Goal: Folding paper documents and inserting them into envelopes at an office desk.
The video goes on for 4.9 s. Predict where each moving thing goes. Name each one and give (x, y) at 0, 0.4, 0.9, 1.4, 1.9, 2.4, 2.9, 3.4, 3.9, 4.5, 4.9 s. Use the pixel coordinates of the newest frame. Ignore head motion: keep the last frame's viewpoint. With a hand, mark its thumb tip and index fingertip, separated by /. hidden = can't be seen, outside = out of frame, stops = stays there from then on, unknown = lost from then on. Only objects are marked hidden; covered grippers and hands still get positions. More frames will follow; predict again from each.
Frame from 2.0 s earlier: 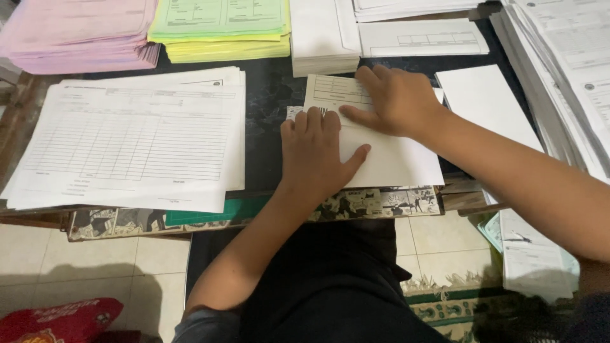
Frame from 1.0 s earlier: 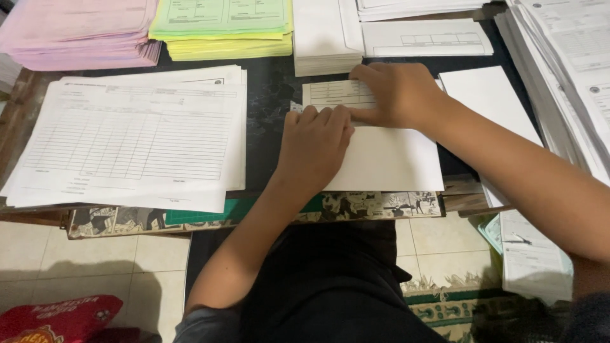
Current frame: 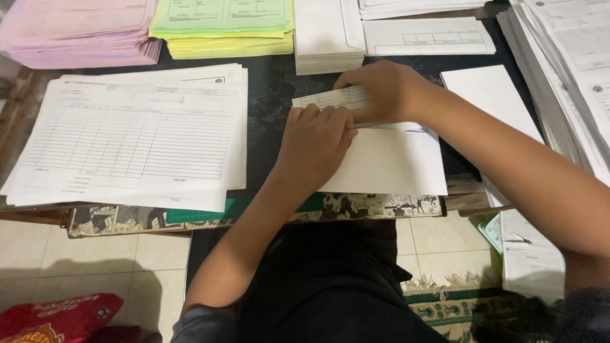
white envelope: (369, 156) (365, 149) (365, 149) (364, 144) (362, 144) (359, 146) (358, 151) (360, 158) (362, 161) (363, 163) (350, 177)
folded printed form: (360, 105) (364, 105) (354, 102) (355, 100) (356, 109) (355, 114) (354, 122) (359, 130) hidden hidden hidden
left hand: (352, 128)/(345, 132) (342, 127)/(336, 132) (377, 139)/(368, 123) (372, 122)/(366, 126) (374, 127)/(362, 118) (351, 165)/(331, 117) (343, 158)/(329, 132) (329, 139)/(328, 140) (329, 139)/(330, 144) (333, 149)/(341, 114) (359, 165)/(346, 138)
right hand: (344, 116)/(337, 89) (388, 108)/(375, 82) (396, 105)/(386, 73) (403, 109)/(392, 79) (403, 115)/(391, 94) (377, 184)/(387, 122) (385, 173)/(388, 126) (396, 151)/(397, 134) (404, 150)/(403, 146) (405, 151)/(399, 112) (398, 180)/(381, 156)

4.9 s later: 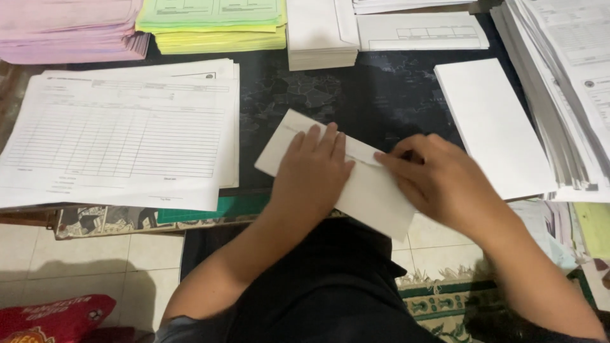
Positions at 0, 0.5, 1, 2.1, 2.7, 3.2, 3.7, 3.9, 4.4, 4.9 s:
white envelope: (345, 174) (341, 162) (343, 169) (350, 8) (329, 5) (322, 15) (321, 13) (320, 13) stops
left hand: (354, 163)/(341, 135) (347, 148)/(358, 125) (338, 142)/(356, 119) outside/(308, 4) (317, 15)/(304, 1) (325, 40)/(299, 22) (321, 58)/(287, 20) (317, 61)/(288, 20) (312, 54)/(281, 46) (309, 52)/(288, 25)
right hand: (393, 178)/(375, 153) (405, 200)/(379, 177) (371, 135)/(351, 128) outside outside outside (347, 6)/outside (348, 5)/outside (355, 9)/outside (348, 9)/outside

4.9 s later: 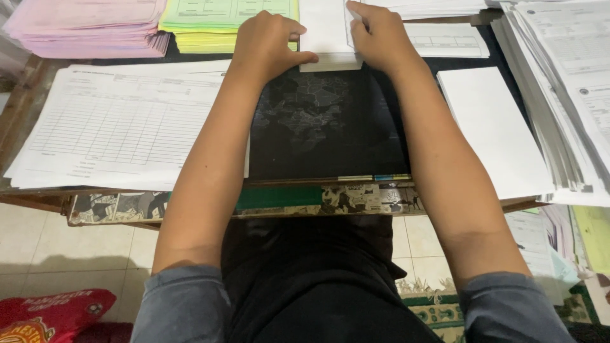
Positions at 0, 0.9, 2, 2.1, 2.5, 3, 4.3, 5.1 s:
white envelope: (493, 131) (493, 131) (493, 131) (493, 131) (493, 131) (493, 131) (476, 126) (371, 123)
left hand: (320, 58)/(302, 33) (324, 62)/(304, 37) (328, 56)/(292, 53) (326, 54)/(292, 51) (326, 56)/(297, 41) unknown
right hand: (359, 20)/(350, 6) (356, 21)/(341, 12) (351, 22)/(348, 24) (350, 23)/(347, 22) (347, 25)/(344, 17) (398, 112)/(409, 75) (454, 150)/(498, 120) (419, 111)/(396, 98)

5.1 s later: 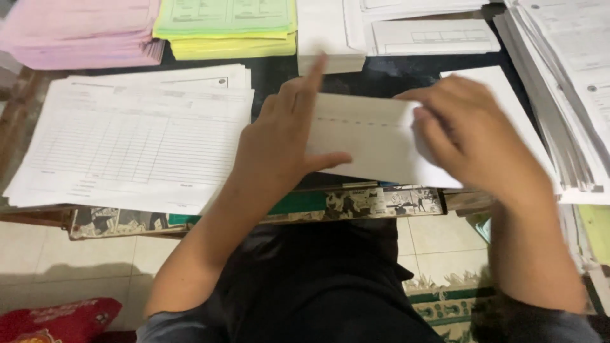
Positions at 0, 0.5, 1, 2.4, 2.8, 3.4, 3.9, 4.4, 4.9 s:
white envelope: (376, 139) (370, 154) (368, 152) (359, 145) (365, 145) stops
left hand: (350, 163)/(321, 60) (314, 143)/(308, 125) (309, 134)/(302, 129) (360, 152)/(343, 110) (360, 156)/(357, 127) (398, 162)/(363, 119) (404, 162)/(358, 118) (401, 165)/(355, 121) (395, 158)/(360, 123)
right hand: (422, 116)/(398, 103) (378, 137)/(373, 122) (380, 140)/(379, 123) (364, 150)/(368, 114) (374, 155)/(386, 113) (400, 139)/(386, 120) (401, 140)/(384, 115) (389, 136)/(392, 120) (385, 126)/(393, 126)

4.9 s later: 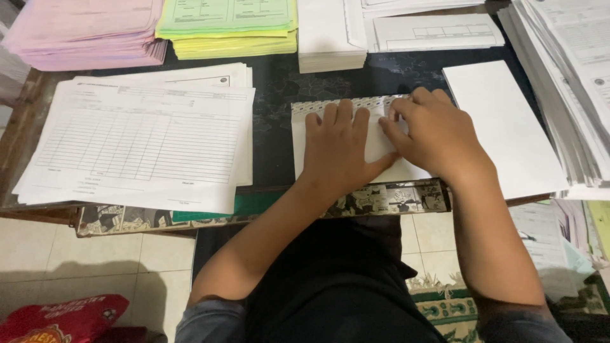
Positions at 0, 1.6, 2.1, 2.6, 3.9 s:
folded printed form: (437, 31) hidden (375, 90) (369, 100) (382, 105)
left hand: (396, 154)/(361, 120) (373, 127)/(358, 114) (369, 133)/(354, 121) (362, 128)/(355, 118) (357, 122)/(351, 120)

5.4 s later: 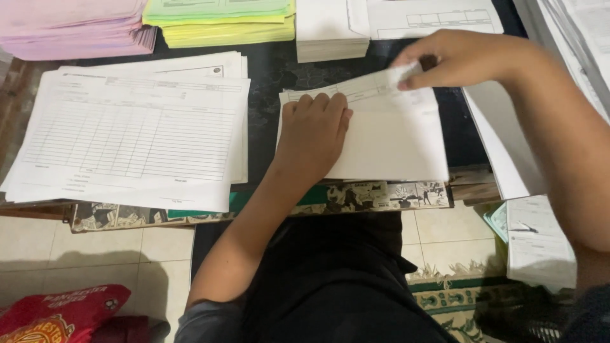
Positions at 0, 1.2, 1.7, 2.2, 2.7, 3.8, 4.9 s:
white envelope: (361, 139) (356, 144) (360, 140) (357, 140) (346, 143) (350, 152) (349, 159)
folded printed form: (356, 93) (352, 93) (357, 91) (355, 101) (347, 109) (346, 123) hidden
left hand: (347, 111)/(342, 111) (410, 119)/(401, 114) (407, 114)/(398, 112) (404, 113)/(394, 108) (325, 139)/(307, 105) (331, 149)/(294, 130) (315, 134)/(300, 141)
right hand: (401, 89)/(387, 81) (408, 72)/(409, 77) (419, 70)/(407, 67) (416, 84)/(403, 86) (396, 126)/(394, 88) (379, 144)/(384, 119) (391, 133)/(389, 131)

